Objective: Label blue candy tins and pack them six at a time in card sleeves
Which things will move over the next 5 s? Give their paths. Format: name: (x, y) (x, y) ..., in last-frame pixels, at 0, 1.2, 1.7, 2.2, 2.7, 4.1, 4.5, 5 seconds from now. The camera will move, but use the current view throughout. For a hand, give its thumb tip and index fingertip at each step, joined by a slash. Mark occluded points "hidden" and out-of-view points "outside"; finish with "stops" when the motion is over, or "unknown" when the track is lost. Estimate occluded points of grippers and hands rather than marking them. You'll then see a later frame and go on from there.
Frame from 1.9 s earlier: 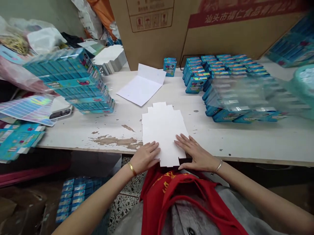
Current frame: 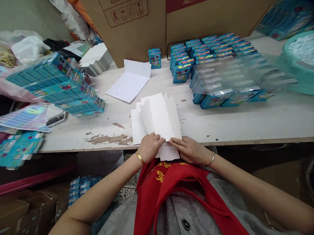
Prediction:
white and blue card sleeve: (161, 119) (160, 117) (159, 114) (157, 119) (158, 144) (160, 133) (156, 128) (156, 129)
left hand: (161, 143)/(162, 142) (160, 142)/(148, 125) (162, 139)/(169, 123) (173, 145)/(177, 135) (153, 135)/(156, 129) (147, 121)/(152, 121) (152, 137)/(155, 136) (153, 139)/(155, 135)
right hand: (178, 149)/(167, 143) (171, 141)/(162, 135) (170, 139)/(165, 136) (177, 125)/(172, 112) (173, 137)/(164, 134) (170, 119)/(167, 120) (170, 115)/(164, 114) (171, 135)/(165, 131)

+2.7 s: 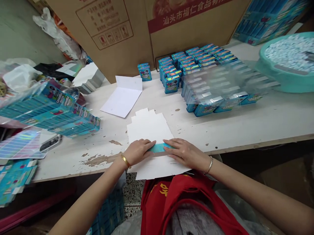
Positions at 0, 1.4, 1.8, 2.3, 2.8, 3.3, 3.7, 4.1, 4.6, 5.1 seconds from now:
white and blue card sleeve: (159, 160) (160, 147) (155, 143) (155, 143) (158, 144) (156, 144) (154, 146) (160, 143) (160, 137) (158, 133)
left hand: (153, 152)/(155, 144) (146, 137)/(151, 135) (152, 155)/(156, 153) (153, 156)/(156, 151) (154, 154)/(156, 146) (157, 156)/(159, 137) (141, 141)/(151, 134) (152, 164)/(154, 159) (161, 153)/(158, 157) (159, 152)/(159, 143)
right hand: (173, 153)/(164, 150) (168, 133)/(166, 134) (168, 129)/(162, 128) (172, 150)/(165, 146) (168, 152)/(172, 151) (170, 150)/(171, 148) (168, 147)/(157, 139) (166, 163)/(169, 159) (180, 162)/(167, 154) (172, 149)/(166, 142)

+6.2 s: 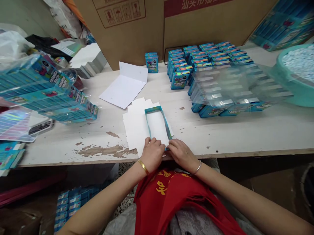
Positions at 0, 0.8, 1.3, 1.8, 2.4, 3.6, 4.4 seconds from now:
white and blue card sleeve: (158, 127) (159, 129) (155, 133) (155, 138) (163, 138) (165, 136) (178, 124)
three blue candy tins: (180, 76) (180, 76) (180, 76) (180, 76) (180, 76) (180, 76) (177, 69)
left hand: (163, 150)/(162, 152) (165, 155)/(163, 153) (162, 126)/(160, 126) (160, 125)/(158, 126) (162, 125)/(161, 125) (161, 120)/(161, 121) (178, 82)/(184, 64)
right hand: (168, 149)/(168, 152) (169, 142)/(170, 128) (171, 135)/(166, 131) (172, 135)/(167, 134) (178, 133)/(174, 136) (181, 131)/(176, 130) (191, 130)/(190, 116)

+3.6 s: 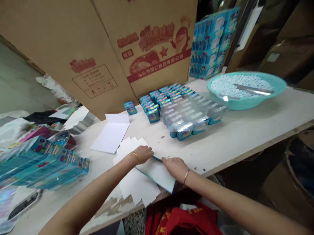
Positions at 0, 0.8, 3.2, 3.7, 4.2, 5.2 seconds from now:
white and blue card sleeve: (157, 172) (165, 156) hidden (163, 157) (161, 157) (165, 152)
three blue candy tins: (153, 114) (151, 110) (158, 133) stops
three blue candy tins: (148, 105) (148, 105) (147, 103) (138, 107) (145, 119) (168, 155)
left hand: (149, 156)/(150, 157) (155, 119)/(154, 106) (150, 111)/(148, 97) (143, 112)/(130, 98) unknown
right hand: (169, 162)/(165, 161) (178, 158)/(174, 145) unknown

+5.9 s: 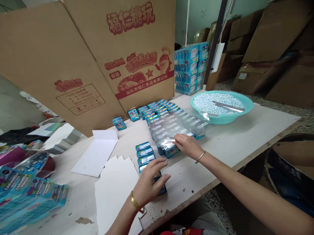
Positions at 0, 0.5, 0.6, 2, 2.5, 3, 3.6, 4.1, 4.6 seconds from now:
white and blue card sleeve: (152, 178) (152, 178) (152, 178) (152, 178) (142, 196) (126, 223) outside outside outside
three blue candy tins: (145, 154) (145, 154) (145, 154) (145, 154) (131, 169) (109, 191) outside outside (120, 218)
three blue candy tins: (154, 180) (154, 180) (154, 180) (154, 180) (141, 204) outside outside outside outside
clear plastic bag: (174, 131) (173, 128) (172, 128) (174, 136) (176, 161) (131, 195) (125, 199) (118, 200) (115, 190)
left hand: (169, 176)/(170, 166) (172, 156)/(171, 155) (172, 151)/(171, 148) (150, 154)/(153, 152) unknown
right hand: (174, 141)/(175, 144) (175, 139)/(178, 140) (171, 134)/(179, 137) (190, 145)/(204, 156) (165, 176)/(173, 182) (138, 196)/(138, 205) (127, 214)/(120, 215) (119, 210)/(114, 210) (122, 192)/(119, 195)

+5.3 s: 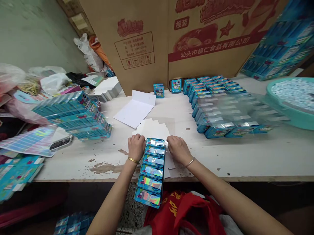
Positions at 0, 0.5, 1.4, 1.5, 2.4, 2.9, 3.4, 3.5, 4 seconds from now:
white and blue card sleeve: (152, 174) (152, 174) (152, 174) (152, 174) (152, 174) (148, 179) (146, 179) (150, 166) (159, 161)
three blue candy tins: (155, 151) (155, 151) (155, 151) (155, 151) (155, 151) (146, 156) (133, 162) (137, 155) (146, 157)
three blue candy tins: (150, 185) (150, 185) (150, 185) (150, 185) (150, 185) (149, 192) (155, 184) (163, 165) (172, 159)
clear plastic bag: (157, 131) (157, 130) (156, 127) (157, 124) (154, 142) (150, 159) (145, 173) (151, 161) (158, 155)
left hand: (145, 141)/(146, 140) (146, 137)/(144, 141) (144, 138)/(142, 143) (144, 141)/(142, 145) (143, 157)/(141, 162) unknown
right hand: (171, 143)/(167, 143) (169, 142)/(169, 145) (166, 144)/(167, 150) (167, 146)/(167, 152) (167, 156)/(168, 163) (169, 181)/(170, 188) (173, 171)/(180, 180) (176, 155)/(181, 163) (180, 156)/(187, 164)

